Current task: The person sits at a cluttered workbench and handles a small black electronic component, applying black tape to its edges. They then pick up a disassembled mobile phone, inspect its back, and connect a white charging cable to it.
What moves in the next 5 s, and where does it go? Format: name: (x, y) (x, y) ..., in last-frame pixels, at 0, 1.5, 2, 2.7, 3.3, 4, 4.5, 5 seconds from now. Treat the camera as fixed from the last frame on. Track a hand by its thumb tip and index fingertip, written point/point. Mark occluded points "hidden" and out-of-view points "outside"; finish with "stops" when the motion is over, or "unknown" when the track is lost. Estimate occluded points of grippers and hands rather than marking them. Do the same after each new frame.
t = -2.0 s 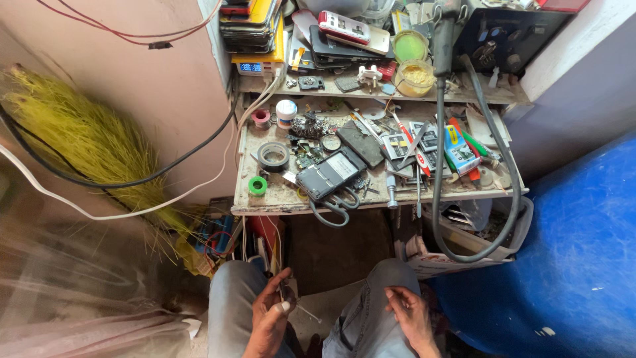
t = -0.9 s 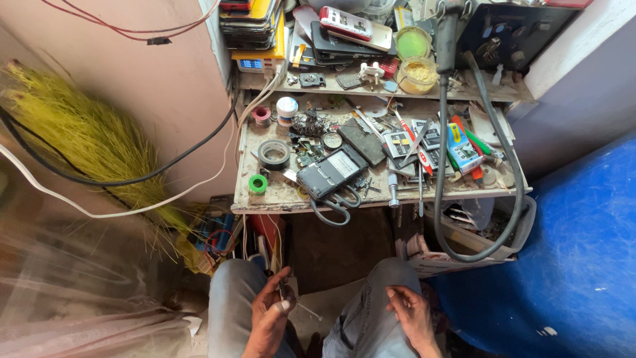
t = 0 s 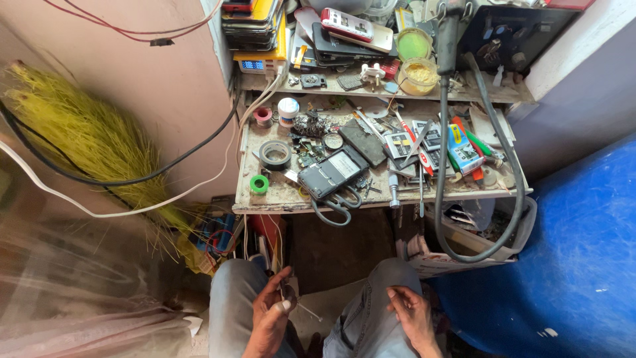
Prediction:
red and black utility knife: hidden hidden hidden hidden hidden (486, 130) (485, 145) (504, 131)
right hand: (390, 293)/(386, 292) (390, 294)/(386, 291) (515, 205)/(510, 197) (468, 121)/(466, 115) (464, 128)/(462, 122) (515, 154)/(510, 148) (506, 164)/(517, 151) (516, 138)/(525, 122)

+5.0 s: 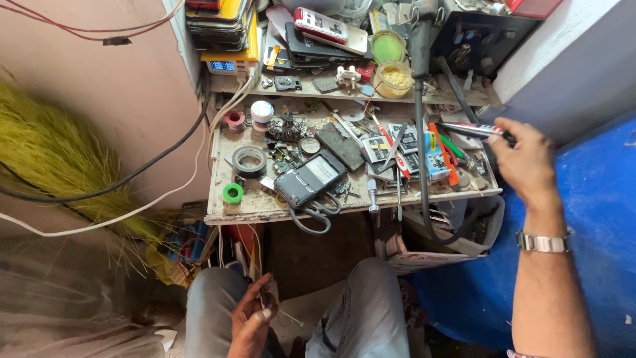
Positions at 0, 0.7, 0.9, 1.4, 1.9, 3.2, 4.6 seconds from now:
red and black utility knife: (479, 130) (462, 137) stops
small dark grey phone part: hidden hidden hidden hidden (489, 110) (493, 65) hidden
right hand: (490, 137)/(498, 120) (497, 136)/(496, 127) (485, 130)/(481, 125) (475, 135)/(475, 128) (504, 106)/(505, 108) (500, 68)/(498, 65) (540, 44)/(533, 49)

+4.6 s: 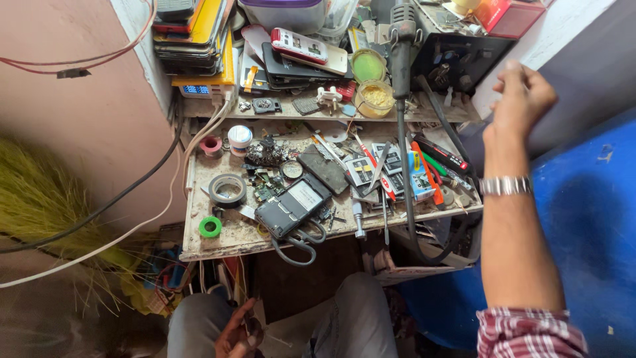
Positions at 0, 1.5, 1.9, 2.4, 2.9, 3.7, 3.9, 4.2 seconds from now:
left hand: (249, 335)/(250, 305) (250, 347)/(250, 308) stops
right hand: (511, 63)/(505, 68) (344, 329)/(356, 341) stops

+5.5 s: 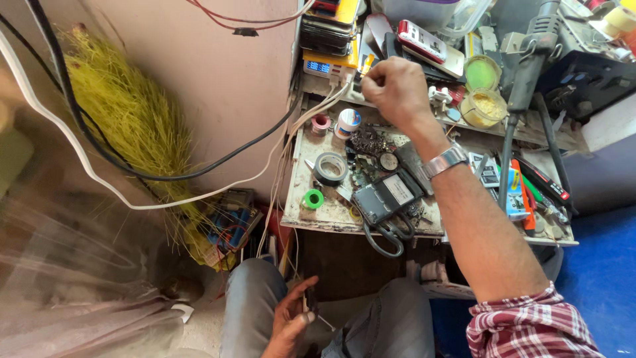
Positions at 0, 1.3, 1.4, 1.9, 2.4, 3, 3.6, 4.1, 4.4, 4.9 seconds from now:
small black and silver electronic component: hidden hidden hidden (356, 89) (362, 94) (362, 132) (396, 89) (384, 80) (406, 88) (416, 120)
right hand: (365, 78)/(369, 79) (359, 90)/(363, 83) (353, 97)/(362, 85) (362, 90)/(363, 85) (367, 88)/(371, 87) (375, 126)/(359, 122) (406, 87)/(399, 83) (390, 74)/(384, 77) (417, 84)/(406, 83) (425, 129)/(412, 105)

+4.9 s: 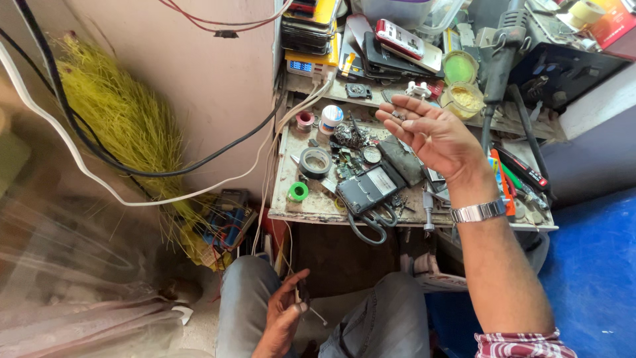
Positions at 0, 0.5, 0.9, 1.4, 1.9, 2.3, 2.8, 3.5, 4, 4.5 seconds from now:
small black and silver electronic component: (399, 114) (402, 121) (424, 162) hidden hidden hidden hidden (328, 121) (327, 110) (367, 78)
right hand: (406, 121)/(393, 99) (412, 120)/(401, 111) (436, 165)/(430, 159) (377, 268)/(373, 268) (388, 276)/(385, 272) (394, 173)/(389, 164) (316, 137)/(323, 131) (331, 108)/(330, 113) (333, 108)/(323, 102) (372, 76)/(369, 71)

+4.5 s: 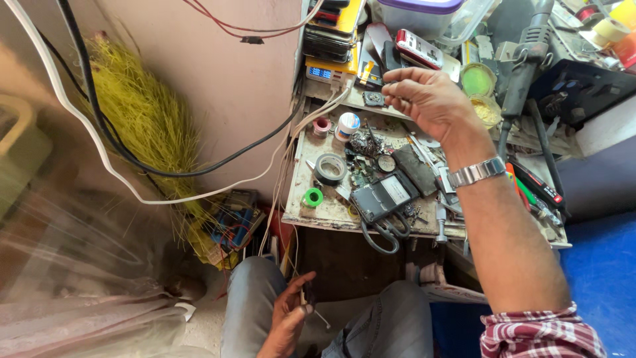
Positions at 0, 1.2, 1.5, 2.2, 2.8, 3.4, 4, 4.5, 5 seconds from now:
small black and silver electronic component: (387, 85) (397, 71) (399, 71) (406, 86) (400, 194) (395, 267) (398, 282) (409, 290) (425, 280)
right hand: (392, 83)/(389, 78) (403, 67)/(398, 62) (408, 68)/(399, 60) (418, 85)/(409, 75) (451, 256)/(445, 258) (402, 268)/(396, 270) (401, 291)/(391, 265) (410, 298)/(398, 272) (440, 280)/(418, 272)

